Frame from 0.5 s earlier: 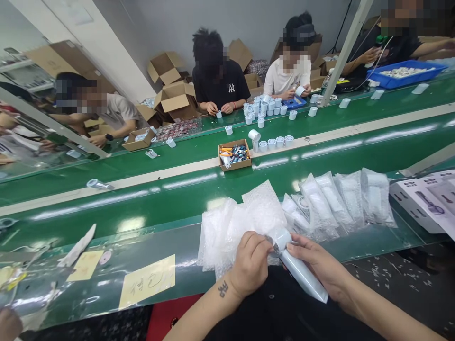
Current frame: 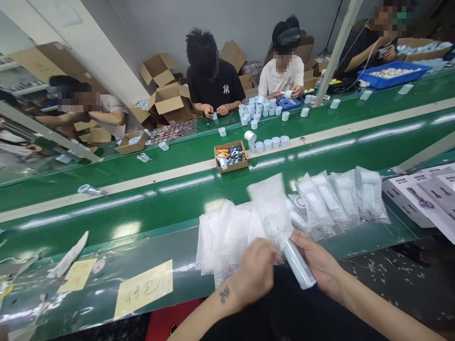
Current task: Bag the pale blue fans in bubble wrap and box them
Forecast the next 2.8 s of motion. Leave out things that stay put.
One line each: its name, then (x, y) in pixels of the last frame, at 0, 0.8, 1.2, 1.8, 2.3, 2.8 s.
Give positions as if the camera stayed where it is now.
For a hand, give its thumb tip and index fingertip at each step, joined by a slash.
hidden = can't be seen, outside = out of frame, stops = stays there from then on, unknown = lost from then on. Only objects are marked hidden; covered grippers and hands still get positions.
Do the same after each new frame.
pale blue handheld fan: (291, 251) (289, 252) (271, 232) (240, 236) (237, 231) (237, 231)
bubble wrap bag: (272, 208) (293, 254) (271, 232) (240, 236) (237, 231) (237, 231)
left hand: (270, 256)/(279, 259) (322, 296)/(325, 309) (239, 251)/(229, 232) (218, 247)/(205, 242) (217, 249)/(203, 242) (235, 277)/(213, 256)
right hand: (284, 235)/(289, 235) (304, 259)/(291, 252) (278, 246)/(271, 227) (245, 245)/(240, 231) (242, 245)/(243, 229) (256, 242)/(260, 223)

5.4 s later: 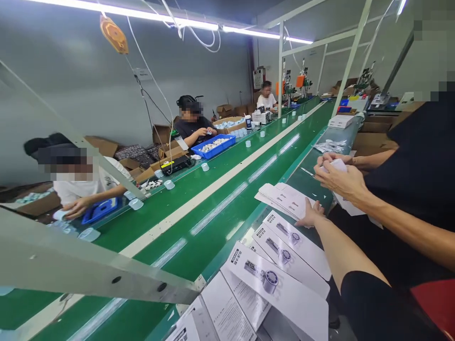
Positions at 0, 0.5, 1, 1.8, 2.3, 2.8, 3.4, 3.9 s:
white printed fan box: (286, 201) (287, 201) (270, 273) hidden hidden hidden hidden hidden

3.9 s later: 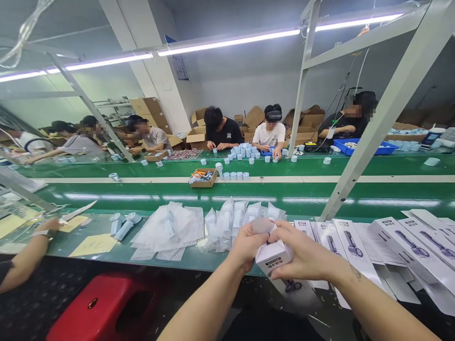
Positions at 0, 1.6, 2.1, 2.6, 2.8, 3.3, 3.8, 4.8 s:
white printed fan box: (272, 251) (275, 284) (269, 216) (300, 212) (298, 196) (275, 186) (272, 192) (276, 181)
bubble-wrapped blue fan: hidden (269, 221) (269, 221) (269, 221) (269, 223) (269, 183) (273, 175) (275, 176)
left hand: (273, 234)/(271, 221) (254, 283)/(261, 240) (273, 235)/(261, 210) (283, 223)/(286, 212) (272, 230)/(265, 222) (266, 192)/(262, 185) (277, 182)/(277, 178) unknown
right hand: (275, 275)/(267, 244) (271, 240)/(268, 251) (281, 242)/(294, 225) (301, 219)/(308, 198) (300, 207)/(297, 191) (278, 196)/(275, 183) (274, 196)/(273, 184) (316, 248)/(321, 246)

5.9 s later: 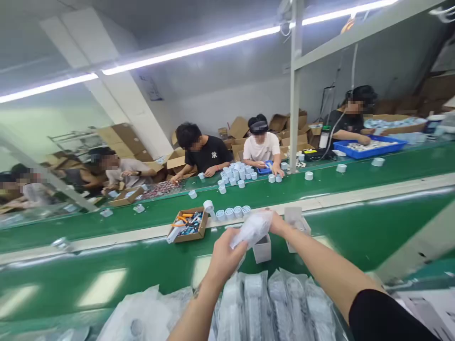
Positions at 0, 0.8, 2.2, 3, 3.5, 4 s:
white printed fan box: (262, 246) (263, 243) (272, 265) stops
bubble-wrapped blue fan: (250, 230) (259, 237) (265, 229) hidden hidden hidden
white printed fan box: hidden hidden outside (242, 249) (242, 255) hidden
bubble-wrapped blue fan: hidden hidden hidden (192, 278) (230, 242) (242, 232)
left hand: (243, 247)/(243, 240) (257, 248)/(259, 236) unknown
right hand: (255, 223)/(255, 224) (262, 235)/(262, 235) outside (244, 235)/(241, 233) (236, 237)/(233, 236) unknown

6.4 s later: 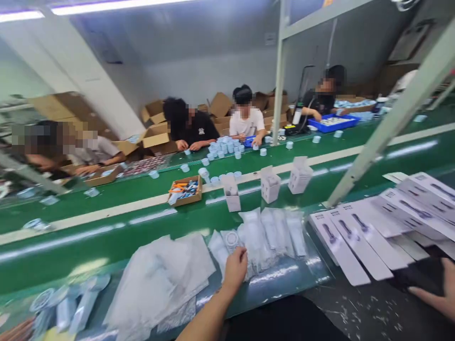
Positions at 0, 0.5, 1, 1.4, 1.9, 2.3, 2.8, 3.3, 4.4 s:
white printed fan box: (338, 246) (338, 246) (342, 230) (329, 238) (327, 242) (331, 230) (318, 225) (219, 186) (230, 190)
bubble-wrapped blue fan: (296, 232) (296, 232) (294, 226) (328, 222) (338, 228) (282, 207) (240, 192) (211, 181) hidden
white printed fan box: hidden hidden hidden hidden (386, 221) (386, 221) (386, 221) (362, 222) (326, 223)
bubble-wrapped blue fan: hidden hidden hidden hidden hidden hidden hidden (280, 225) (302, 217)
left hand: (244, 253)/(248, 251) (308, 246)/(307, 236) (303, 241)/(297, 233) (317, 242)/(314, 226) (345, 232)/(344, 227) (330, 245)/(335, 235) (323, 244)/(318, 241) (217, 196)/(221, 198) (292, 224)/(290, 215)

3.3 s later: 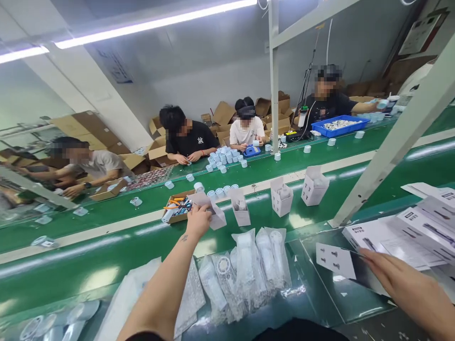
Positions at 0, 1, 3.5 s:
white printed fan box: (208, 210) (220, 215) (220, 215)
white printed fan box: (376, 275) (329, 266) (191, 223)
bubble-wrapped blue fan: (279, 254) (302, 249) hidden
white printed fan box: hidden (396, 268) (311, 264)
left hand: (209, 220)/(213, 221) (286, 265)/(285, 250) (212, 304)/(223, 302)

